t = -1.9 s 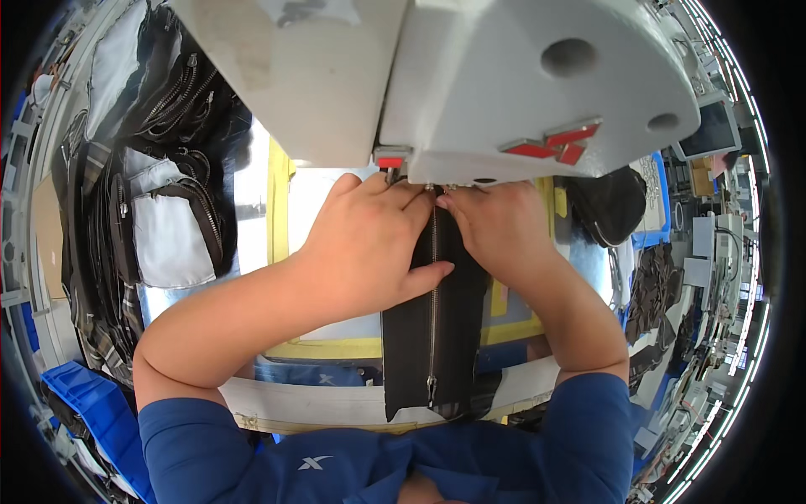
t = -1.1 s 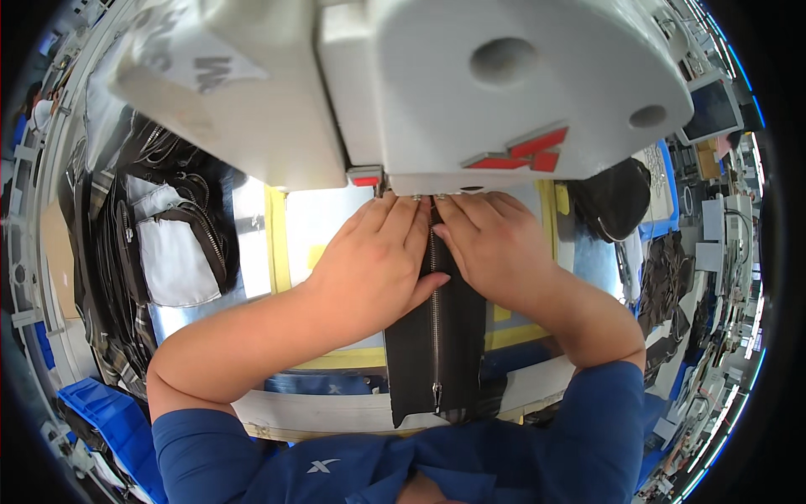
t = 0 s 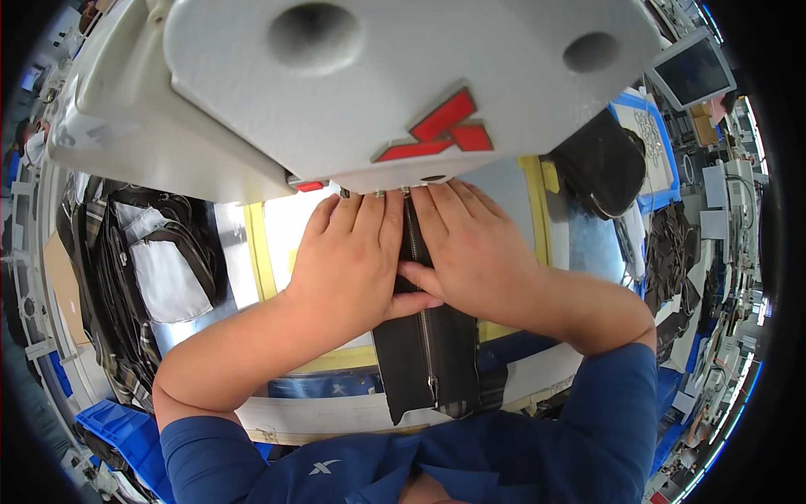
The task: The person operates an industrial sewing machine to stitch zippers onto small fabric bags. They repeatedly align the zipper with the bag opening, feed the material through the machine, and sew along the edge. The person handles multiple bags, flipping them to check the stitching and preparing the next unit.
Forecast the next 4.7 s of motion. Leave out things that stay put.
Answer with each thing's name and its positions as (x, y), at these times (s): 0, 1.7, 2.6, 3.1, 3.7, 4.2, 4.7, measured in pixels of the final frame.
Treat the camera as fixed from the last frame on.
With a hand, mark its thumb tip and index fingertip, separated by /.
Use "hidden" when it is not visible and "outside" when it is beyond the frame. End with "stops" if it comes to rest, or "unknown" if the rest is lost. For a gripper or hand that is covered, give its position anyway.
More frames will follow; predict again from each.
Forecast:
small black zip pouch with gray lining: (174, 275) (381, 284) (411, 296) (408, 293) (402, 287) (397, 240) (369, 237)
left hand: (426, 298)/(393, 188) (347, 326)/(338, 329) (378, 250)/(372, 244) (376, 243)/(366, 240) (368, 231)/(353, 226) (352, 185)/(343, 161) (337, 182)/(344, 161)
right hand: (410, 270)/(421, 187) (407, 381)/(385, 261) (427, 248)/(427, 238) (422, 235)/(427, 226) (417, 223)/(426, 218) (417, 166)/(429, 167) (413, 168)/(422, 168)

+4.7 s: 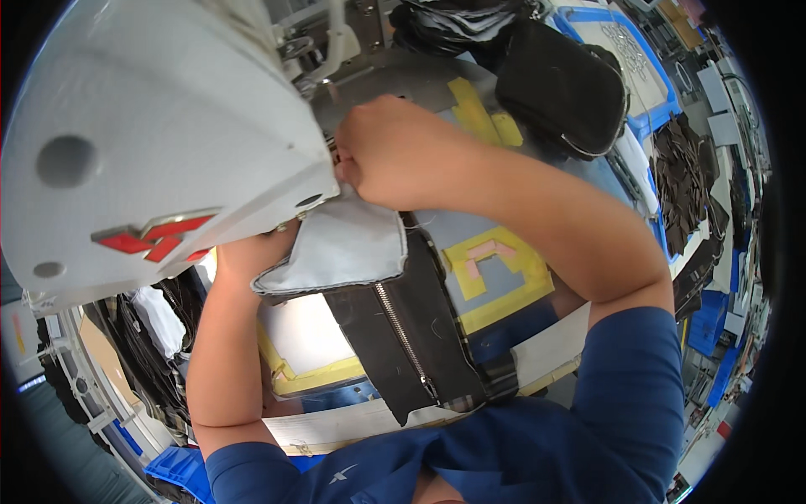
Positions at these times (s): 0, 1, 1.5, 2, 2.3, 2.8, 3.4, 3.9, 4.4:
small black zip pouch with gray lining: (343, 246) (335, 235) (353, 237) (358, 238) (358, 233) (368, 225) (369, 233) (391, 238) (381, 232)
left hand: (292, 205)/(291, 184) (297, 198)/(289, 179) (306, 201)/(299, 181) (304, 198)/(295, 182) (303, 199)/(294, 182) (298, 223)/(296, 204) (301, 306)/(273, 253) (369, 304)/(372, 248) (364, 307)/(350, 266)
right hand: (351, 170)/(365, 165) (355, 170)/(362, 162) (363, 162)/(372, 155) (366, 164)/(378, 157) (368, 164)/(383, 154) (375, 167)/(391, 157) (379, 162)/(390, 159) (374, 160)/(364, 147) (383, 164)/(374, 156)

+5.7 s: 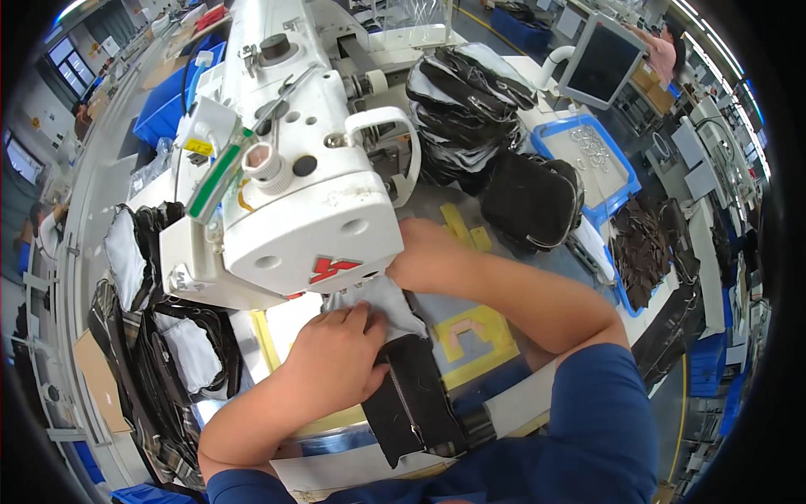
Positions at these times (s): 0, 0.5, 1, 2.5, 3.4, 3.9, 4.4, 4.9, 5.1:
long black zippered fabric panel: (403, 375) (403, 375) (416, 366) (313, 381) (401, 396) (417, 424) (420, 424) (429, 389) (425, 387)
small black zip pouch with gray lining: (384, 309) (395, 300) (401, 289) (423, 487) (429, 485) (431, 478) (436, 472) stops
left hand: (379, 373)/(375, 325) (396, 365)/(397, 315) (406, 340)/(403, 309) (302, 478)/(212, 342) (394, 362)/(388, 330) (410, 394)/(422, 376) (389, 388)/(376, 389) (393, 422)/(419, 421) (395, 422)/(419, 422)
right hand: (386, 261)/(391, 258) (397, 257)/(409, 253) (400, 250)/(409, 243) (433, 469)/(398, 448) (394, 328)/(381, 305) (465, 437)/(415, 348) (420, 401)/(396, 340) (417, 412)/(403, 366) (416, 416)/(403, 371)

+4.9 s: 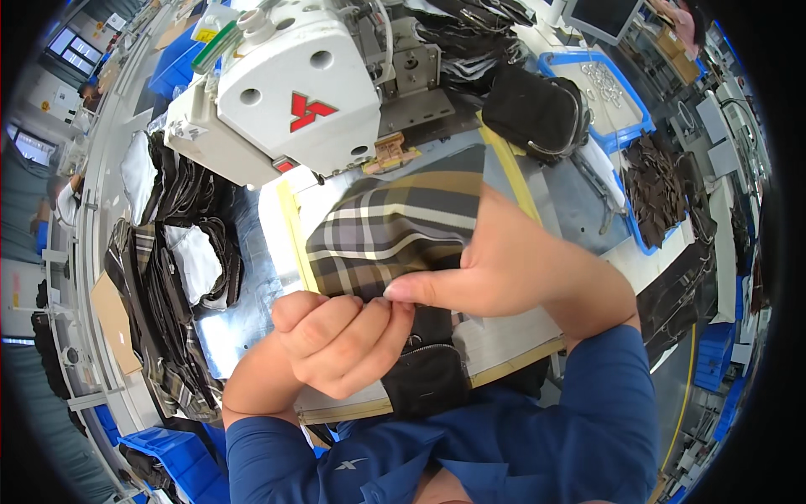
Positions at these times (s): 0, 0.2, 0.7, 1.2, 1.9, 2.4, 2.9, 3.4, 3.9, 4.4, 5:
long black zippered fabric panel: (416, 271) (410, 269) (393, 262) (386, 280) (370, 274) (382, 318) (385, 321) (390, 321) (393, 334) (374, 315) (383, 316)
small black zip pouch with gray lining: (428, 381) (427, 381) (424, 381) (414, 381) (413, 382) (414, 400) (413, 402) (414, 402) (410, 385) (397, 384) (402, 384)
left hand: (379, 314)/(403, 307) (382, 317)/(403, 309) (377, 311)/(394, 319) (363, 311)/(374, 316) (372, 328)/(377, 318) (357, 376)/(343, 331) (352, 354)/(345, 326) (361, 327)/(367, 333) (380, 360)/(376, 315) (388, 285)/(379, 262) (398, 273)/(394, 260)
right hand: (397, 288)/(385, 235) (395, 292)/(383, 236) (387, 270)/(381, 231) (437, 268)/(403, 245) (424, 316)/(402, 296) (428, 336)/(417, 322) (428, 338)/(417, 325) (425, 346)/(415, 337) (418, 315)/(406, 304) (402, 285)/(394, 255) (404, 277)/(409, 263)

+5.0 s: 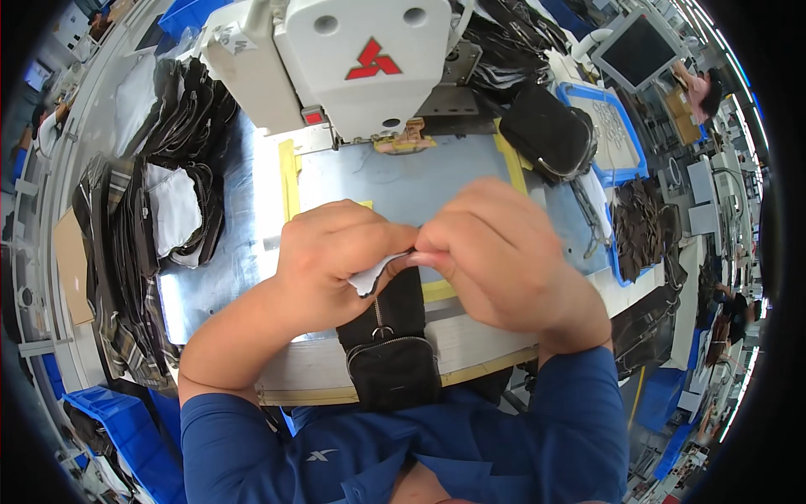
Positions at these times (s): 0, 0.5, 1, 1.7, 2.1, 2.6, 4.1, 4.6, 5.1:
long black zippered fabric panel: (390, 296) (406, 251) (416, 247) (419, 244) (422, 243) (422, 243) (421, 239) stops
small black zip pouch with gray lining: (394, 372) (411, 393) (427, 381) (418, 368) stops
left hand: (406, 255)/(410, 239) (412, 164)/(410, 157) (413, 247)/(403, 172) (414, 261)/(410, 179) (414, 263)/(409, 178) (411, 262)/(410, 176) (417, 257)/(417, 196) (423, 263)/(426, 212) (422, 262)/(423, 208)
right hand: (423, 258)/(436, 244) (419, 171)/(411, 166) (422, 166)/(442, 170) (411, 233)/(415, 183) (412, 237)/(416, 185) (414, 237)/(418, 184) (569, 151)/(569, 146) (429, 180)/(424, 167) (424, 185)/(417, 170)

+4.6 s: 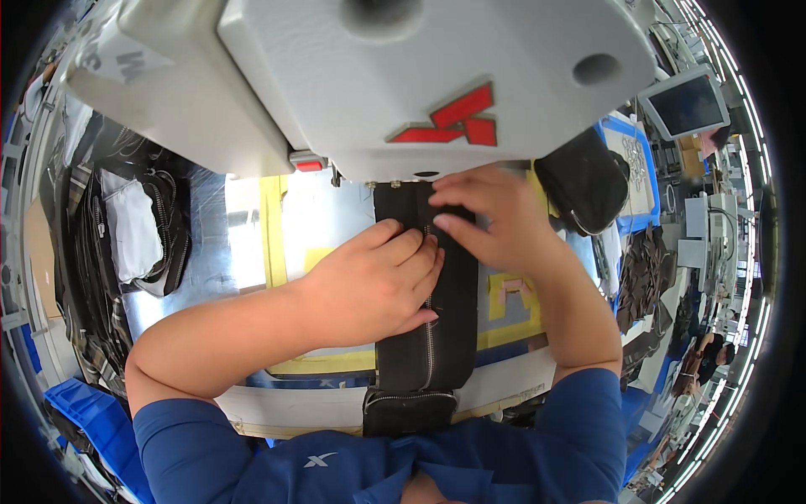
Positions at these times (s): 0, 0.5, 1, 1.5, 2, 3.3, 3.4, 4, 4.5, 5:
long black zippered fabric panel: (435, 287) (433, 287) (433, 288) (428, 285) (428, 285) (399, 287) (396, 285) (396, 285) (393, 291) (415, 288)
left hand: (423, 313)/(435, 256) (423, 313)/(433, 252) (421, 315)/(433, 259) (422, 294)/(423, 229) (407, 288)/(412, 214) (398, 289)/(374, 211) (394, 290)/(372, 211) (393, 291)/(376, 206) (381, 298)/(378, 198) (395, 296)/(404, 210)
right hand: (444, 217)/(440, 201) (437, 222)/(432, 202) (439, 223)/(429, 201) (435, 222)/(426, 198) (443, 232)/(434, 215) (421, 218)/(406, 201) (418, 218)/(404, 200) (420, 219)/(402, 199) (422, 218)/(403, 206) (591, 169)/(586, 156)

